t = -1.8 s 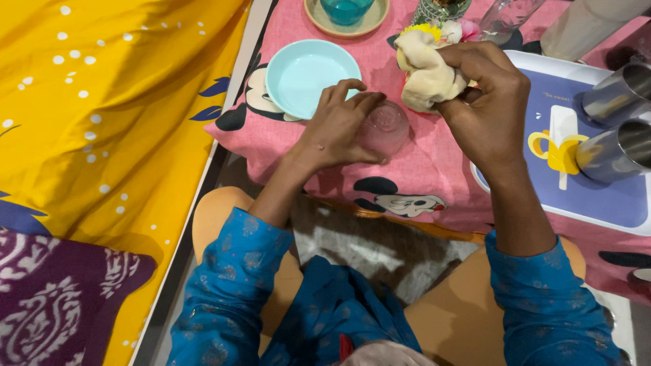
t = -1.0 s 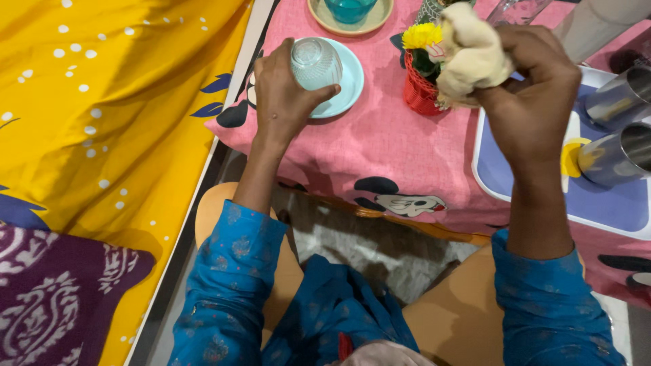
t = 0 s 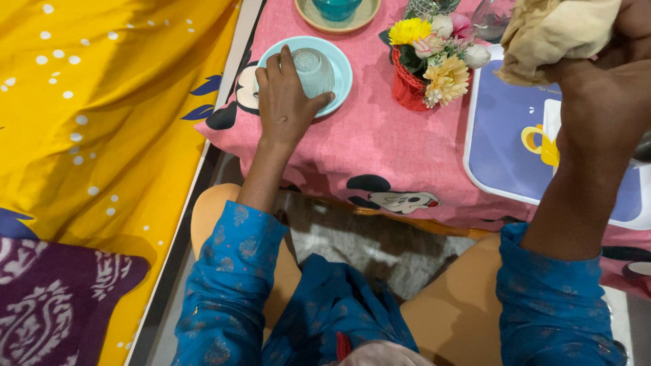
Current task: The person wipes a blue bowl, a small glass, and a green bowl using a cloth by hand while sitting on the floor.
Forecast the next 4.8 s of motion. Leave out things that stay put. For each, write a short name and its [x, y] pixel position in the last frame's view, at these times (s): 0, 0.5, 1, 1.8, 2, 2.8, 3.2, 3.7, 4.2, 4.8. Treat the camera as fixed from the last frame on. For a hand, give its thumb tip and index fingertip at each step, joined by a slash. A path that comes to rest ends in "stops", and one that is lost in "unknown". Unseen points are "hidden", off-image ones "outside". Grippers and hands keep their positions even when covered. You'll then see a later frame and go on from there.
small clear glass: [310, 73] [308, 56] stops
translucent green bowl: [337, 7] [337, 7] [337, 7] [337, 7] outside outside outside outside outside outside
cream cloth: [556, 37] [559, 33] [574, 25] [621, 2] [623, 0] [562, 13] outside [530, 8] [538, 2] [542, 15]
left hand: [330, 99]/[282, 47] [337, 61]/[303, 29] [360, 69]/[352, 43] [356, 29]/outside [347, 24]/[347, 8] outside [468, 7]/outside [476, 43]/[491, 17] [466, 70]/[478, 27] [456, 73]/[479, 26]
right hand: [538, 55]/[571, 21] [538, 54]/[575, 15] [548, 40]/[583, 10] [604, 24]/outside [600, 21]/outside [552, 44]/outside [541, 38]/outside [534, 71]/outside [523, 59]/outside [508, 69]/outside

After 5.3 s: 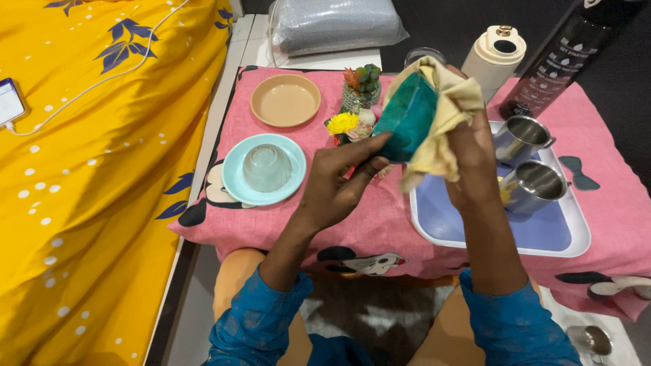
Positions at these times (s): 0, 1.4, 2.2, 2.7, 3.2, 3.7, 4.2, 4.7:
translucent green bowl: [407, 118] [394, 113] [392, 118] [350, 126] [376, 128] [395, 117] [381, 124] [349, 134]
cream cloth: [445, 117] [427, 128] [424, 129] [385, 126] [405, 129] [420, 142] [406, 135] [387, 126]
left hand: [385, 164]/[390, 134] [368, 168]/[386, 134] [372, 159]/[376, 136] [342, 135]/[362, 116] [364, 154]/[376, 130] [375, 164]/[380, 140] [366, 155]/[375, 136] [350, 139]/[369, 140]
right hand: [455, 111]/[447, 71] [403, 148]/[431, 88] [407, 150]/[429, 90] [351, 183]/[367, 132] [370, 166]/[400, 111] [417, 136]/[424, 80] [380, 151]/[406, 97] [342, 186]/[361, 134]

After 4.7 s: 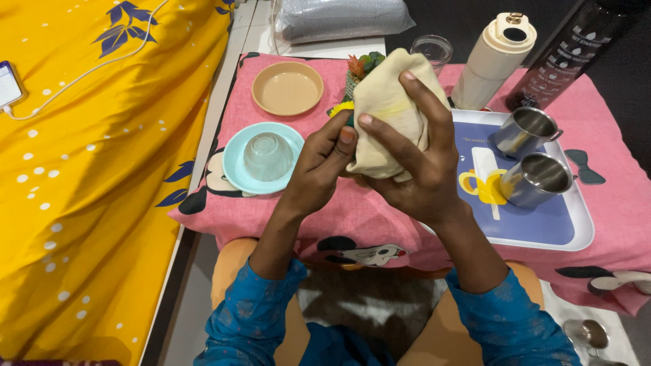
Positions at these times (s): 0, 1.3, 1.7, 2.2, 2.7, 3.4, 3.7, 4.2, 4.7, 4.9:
translucent green bowl: [352, 122] [382, 114] [356, 130] [364, 126] [390, 116] [390, 120] [387, 119] [367, 133] [342, 160] [350, 160]
cream cloth: [392, 114] [410, 130] [392, 116] [395, 122] [420, 132] [419, 135] [418, 135] [399, 129] [381, 122] [385, 122]
left hand: [353, 127]/[372, 129] [361, 147]/[373, 123] [350, 137]/[371, 130] [357, 141]/[374, 131] [370, 158]/[375, 132] [371, 161]/[382, 148] [365, 158]/[375, 145] [354, 145]/[377, 146] [332, 131]/[355, 134] [345, 135]/[354, 148]
right hand: [343, 176]/[364, 122] [390, 150]/[407, 82] [361, 173]/[371, 115] [363, 172]/[380, 103] [407, 150]/[415, 75] [413, 149]/[413, 80] [403, 159]/[411, 84] [376, 177]/[386, 116] [348, 182]/[349, 136] [352, 182]/[359, 129]

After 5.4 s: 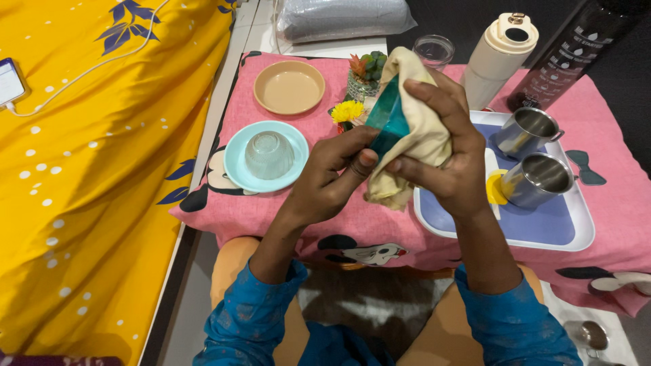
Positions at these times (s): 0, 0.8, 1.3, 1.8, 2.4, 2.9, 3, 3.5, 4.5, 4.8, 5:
translucent green bowl: [388, 117] [399, 121] [388, 122] [360, 139] [361, 135] [377, 127] [386, 127] [407, 125] [344, 161] [358, 152] [366, 148]
cream cloth: [417, 130] [428, 143] [415, 139] [392, 134] [393, 127] [408, 135] [416, 138] [437, 151] [387, 126] [387, 125] [399, 133]
left hand: [374, 155]/[384, 141] [386, 167]/[395, 148] [380, 154]/[374, 161] [356, 138]/[368, 148] [368, 145]/[376, 138] [381, 163]/[381, 140] [384, 171]/[384, 153] [400, 189]/[391, 178] [356, 159]/[377, 118] stops
right hand: [388, 168]/[411, 96] [431, 136]/[421, 78] [396, 166]/[408, 89] [365, 185]/[370, 120] [365, 184]/[373, 118] [381, 181]/[398, 104] [390, 179]/[406, 98] [449, 149]/[429, 72] [363, 196]/[363, 141] [354, 198]/[363, 136] [365, 192]/[383, 122]

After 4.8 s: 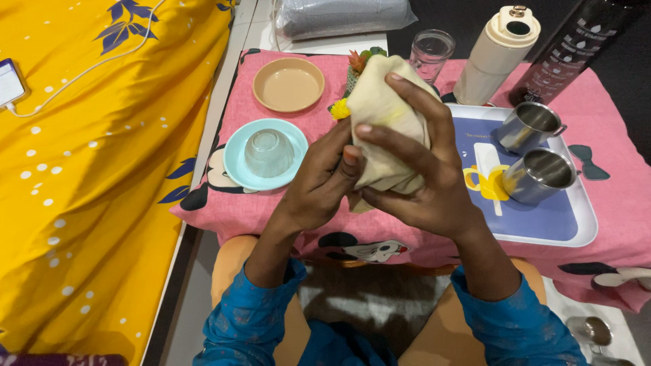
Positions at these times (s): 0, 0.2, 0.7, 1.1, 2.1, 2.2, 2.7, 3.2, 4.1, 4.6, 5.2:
translucent green bowl: [359, 149] [366, 145] [400, 121] [416, 118] [379, 141] [368, 154] [362, 155] [387, 142] [381, 145] stops
cream cloth: [388, 122] [400, 130] [433, 139] [447, 164] [413, 133] [406, 128] [400, 123] [421, 134] [411, 145] [412, 142] [415, 134]
left hand: [356, 153]/[377, 120] [359, 155]/[377, 117] [385, 178]/[401, 129] [395, 186]/[404, 168] [376, 179]/[397, 146] [373, 175]/[393, 146] [377, 171]/[388, 123] [390, 197]/[402, 164] [380, 218]/[393, 176] [382, 192]/[398, 170] [381, 177]/[389, 138]
right hand: [355, 195]/[364, 132] [366, 190]/[384, 119] [416, 174]/[430, 82] [462, 145]/[434, 66] [386, 194]/[404, 114] [382, 198]/[391, 130] [371, 196]/[376, 136] [395, 193]/[411, 113] [392, 196]/[406, 114] [386, 206]/[398, 130] [381, 196]/[400, 126]

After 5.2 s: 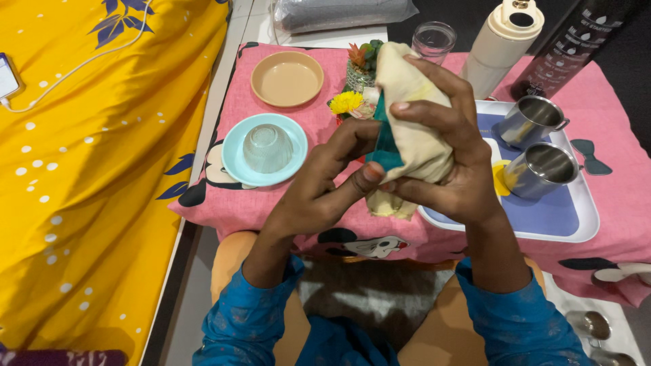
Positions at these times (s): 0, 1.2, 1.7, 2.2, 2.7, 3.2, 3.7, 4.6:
translucent green bowl: [384, 140] [415, 106] [413, 98] [416, 98] [419, 98] [413, 93] stops
cream cloth: [415, 127] [444, 156] [453, 160] [464, 159] [470, 153] [465, 149] [462, 150] [465, 142]
left hand: [381, 171]/[389, 132] [394, 179]/[406, 160] [378, 163]/[411, 153] [406, 170]/[411, 155] [399, 151]/[406, 152] [397, 144]/[398, 144] [398, 147]/[400, 145] [400, 151]/[400, 148]
right hand: [380, 191]/[400, 119] [462, 139]/[446, 59] [473, 127]/[447, 58] [488, 109]/[456, 82] [500, 95]/[464, 88] [498, 95]/[460, 83] [491, 98]/[455, 94] [489, 92]/[459, 98]

